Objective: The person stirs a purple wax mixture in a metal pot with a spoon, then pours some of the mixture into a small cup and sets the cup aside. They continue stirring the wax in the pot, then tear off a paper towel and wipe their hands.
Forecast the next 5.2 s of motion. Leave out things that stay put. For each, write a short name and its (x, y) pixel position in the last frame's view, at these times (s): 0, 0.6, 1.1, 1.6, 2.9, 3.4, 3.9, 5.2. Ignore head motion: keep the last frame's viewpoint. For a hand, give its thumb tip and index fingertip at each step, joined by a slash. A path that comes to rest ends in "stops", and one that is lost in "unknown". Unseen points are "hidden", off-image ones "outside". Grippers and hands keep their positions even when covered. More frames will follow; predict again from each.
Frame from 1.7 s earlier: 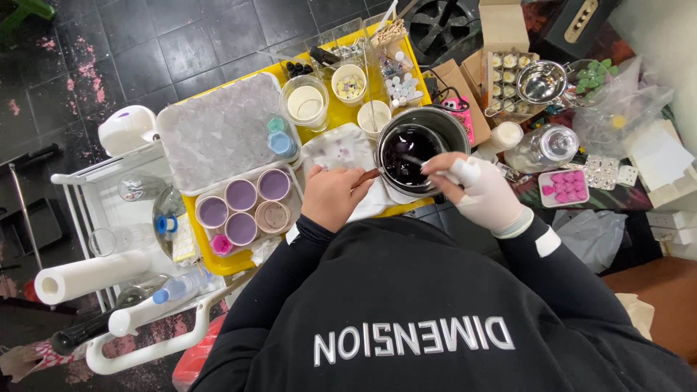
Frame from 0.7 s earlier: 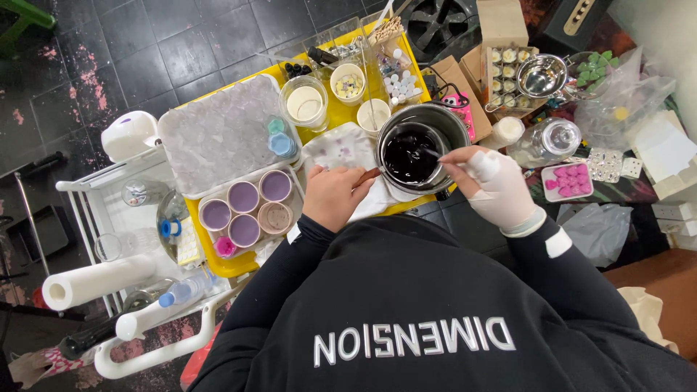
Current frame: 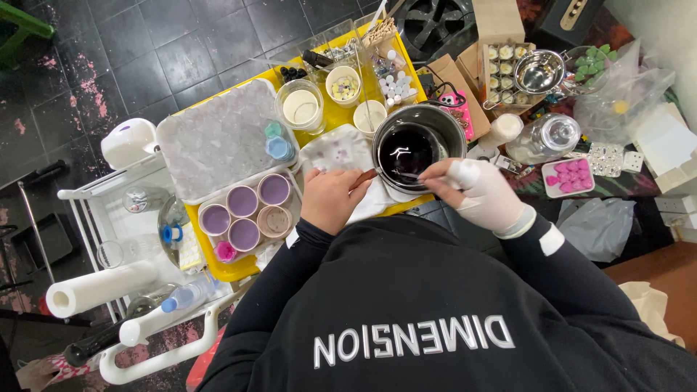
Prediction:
white-handled metal spoon: (429, 177) (431, 160) (437, 158) (436, 159) (452, 146) (442, 158) stops
right hand: (429, 186)/(426, 179) (432, 174)/(429, 166) (438, 168)/(435, 163) (432, 178)/(431, 167) (466, 153)/(462, 140) (463, 137)/(461, 136) (454, 146)/(455, 139) (455, 146)/(452, 142)

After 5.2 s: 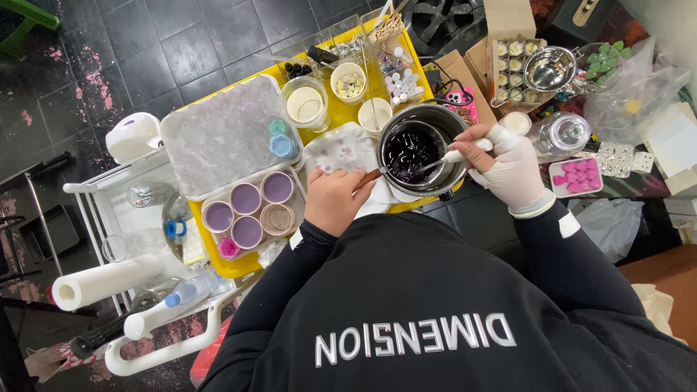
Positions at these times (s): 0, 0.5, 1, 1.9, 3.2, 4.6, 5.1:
white-handled metal spoon: (450, 157) (451, 154) (453, 141) (449, 143) (452, 143) (456, 140) (443, 154)
right hand: (462, 146)/(459, 142) (463, 143)/(461, 133) (465, 136)/(466, 128) (458, 130)/(459, 125) (464, 133)/(461, 123) (466, 136)/(467, 125) (451, 156)/(449, 145)

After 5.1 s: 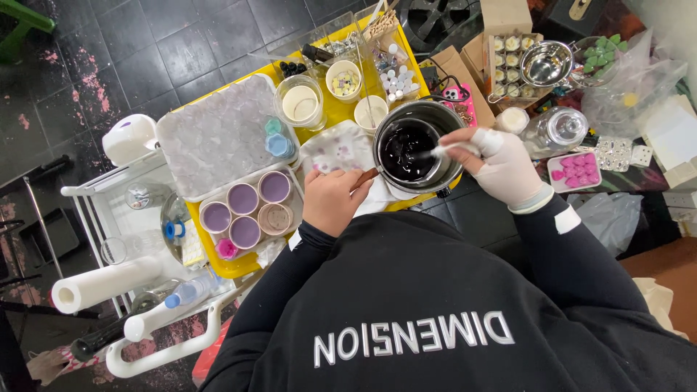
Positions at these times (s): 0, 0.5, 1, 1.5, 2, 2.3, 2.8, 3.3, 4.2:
white-handled metal spoon: (440, 150) (456, 137) (452, 135) (449, 140) (437, 157) (453, 148) (446, 147) (440, 144) (450, 142)
right hand: (448, 152)/(446, 141) (467, 134)/(465, 126) (463, 146)/(462, 135) (472, 136)/(468, 127) (447, 155)/(446, 147) (460, 147)/(462, 140) (457, 144)/(457, 136) (450, 147)/(449, 139) (458, 137)/(456, 129)

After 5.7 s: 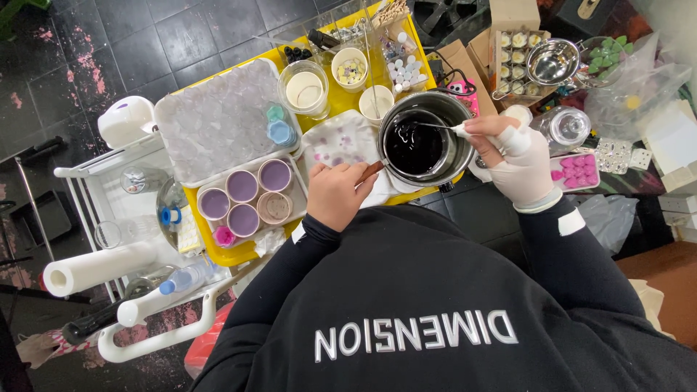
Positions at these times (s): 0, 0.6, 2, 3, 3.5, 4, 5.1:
white-handled metal spoon: (457, 130) (439, 144) (462, 128) (442, 146) (443, 151) (449, 155) (461, 132)
right hand: (469, 136)/(472, 129) (455, 166)/(437, 154) (493, 115)/(496, 111) (448, 141)/(451, 139) (448, 152)/(452, 148) (456, 153)/(462, 150) (472, 133)/(480, 133)

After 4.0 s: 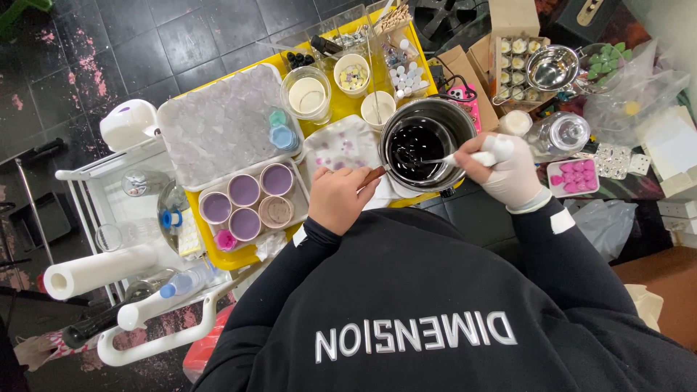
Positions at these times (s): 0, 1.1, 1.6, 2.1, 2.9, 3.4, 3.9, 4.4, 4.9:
white-handled metal spoon: (451, 160) (462, 138) (459, 150) (452, 159) (458, 154) (464, 143) (458, 149) (460, 138) (445, 148)
left hand: (376, 181)/(370, 174) (377, 181)/(370, 177) (377, 181)/(370, 177) (377, 181)/(371, 175) (377, 181)/(371, 175) (374, 179)/(363, 161) (374, 179)/(370, 174) stops
right hand: (457, 159)/(464, 156) (474, 139)/(481, 139) (483, 135)/(482, 137) (463, 152)/(466, 150) (467, 147)/(470, 145) (474, 135)/(481, 135) (469, 139)/(470, 137) (472, 132)/(476, 129) (454, 145)/(457, 141)

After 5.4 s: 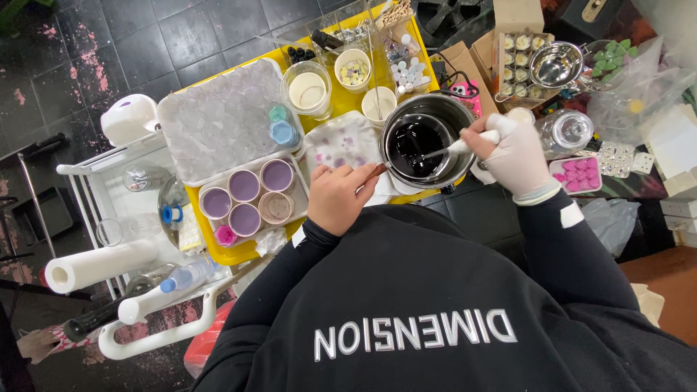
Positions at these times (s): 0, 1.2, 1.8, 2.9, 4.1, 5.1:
white-handled metal spoon: (456, 147) (458, 147) (458, 131) (463, 151) (457, 154) (448, 149)
right hand: (464, 137)/(470, 134) (465, 137)/(474, 136) (465, 126)/(477, 124) (472, 144)/(482, 142) (471, 143)/(475, 141) (458, 147)/(463, 147)

